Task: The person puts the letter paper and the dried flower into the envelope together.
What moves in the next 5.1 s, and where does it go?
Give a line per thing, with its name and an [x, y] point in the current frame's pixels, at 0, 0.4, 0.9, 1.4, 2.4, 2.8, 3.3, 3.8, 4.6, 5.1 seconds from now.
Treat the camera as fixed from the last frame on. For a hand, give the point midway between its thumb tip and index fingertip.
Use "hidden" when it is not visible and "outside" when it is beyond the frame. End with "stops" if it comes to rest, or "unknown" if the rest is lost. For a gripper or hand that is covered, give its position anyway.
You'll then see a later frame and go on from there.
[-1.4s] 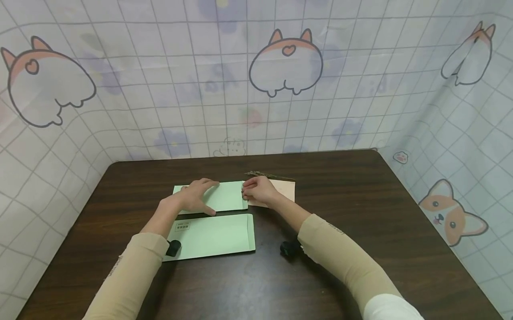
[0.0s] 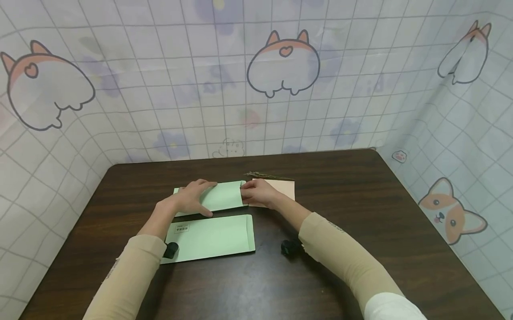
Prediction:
right hand: [240, 190] [244, 191] [263, 190] [279, 187] [287, 182] [287, 184] [288, 184] [290, 181] [292, 178] [294, 174]

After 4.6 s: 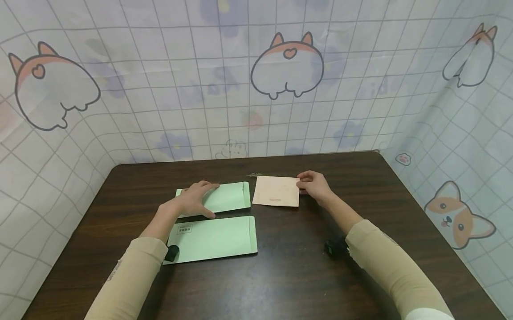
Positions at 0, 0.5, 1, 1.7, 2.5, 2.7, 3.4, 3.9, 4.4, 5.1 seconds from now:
peach letter paper: [277, 191] [278, 187] [274, 186] [269, 192] [265, 193] [264, 193] [260, 193] [255, 194] stops
right hand: [295, 180] [296, 176] [293, 175] [286, 180] [281, 181] [280, 179] [275, 181] [270, 182] [265, 184] [261, 183]

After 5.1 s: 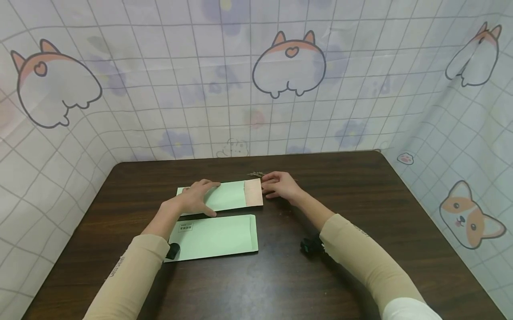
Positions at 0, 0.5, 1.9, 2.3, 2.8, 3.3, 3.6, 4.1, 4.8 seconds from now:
right hand: [262, 182] [260, 181] [250, 183] [248, 184] [247, 186] [264, 185] [277, 183] [290, 178] [292, 176]

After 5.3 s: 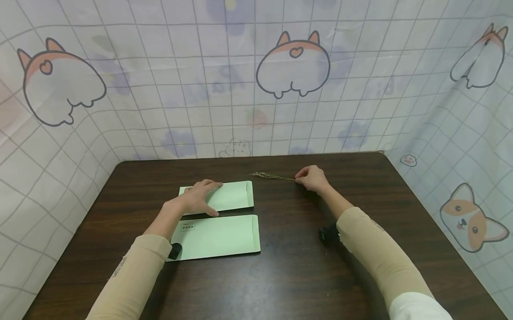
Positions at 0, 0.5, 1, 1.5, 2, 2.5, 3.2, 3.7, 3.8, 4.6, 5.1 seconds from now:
dried flower sprig: [273, 176] [273, 176] [272, 176] [273, 177] [271, 182] [267, 188] [256, 189] [255, 191] [255, 192] [254, 192] [251, 193]
right hand: [294, 178] [294, 179] [294, 180] [293, 181] [294, 184] [289, 187] [276, 187] [270, 189] [270, 189] [263, 189] [257, 190]

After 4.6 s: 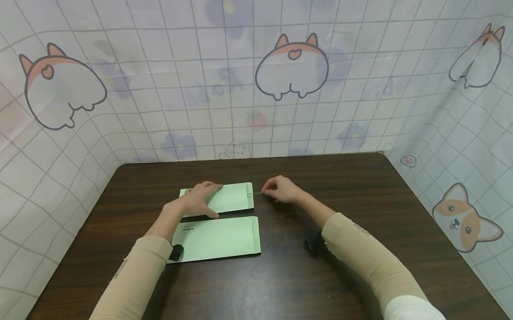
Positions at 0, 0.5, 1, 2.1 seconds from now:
right hand: [263, 191] [257, 191] [253, 190] [248, 191]

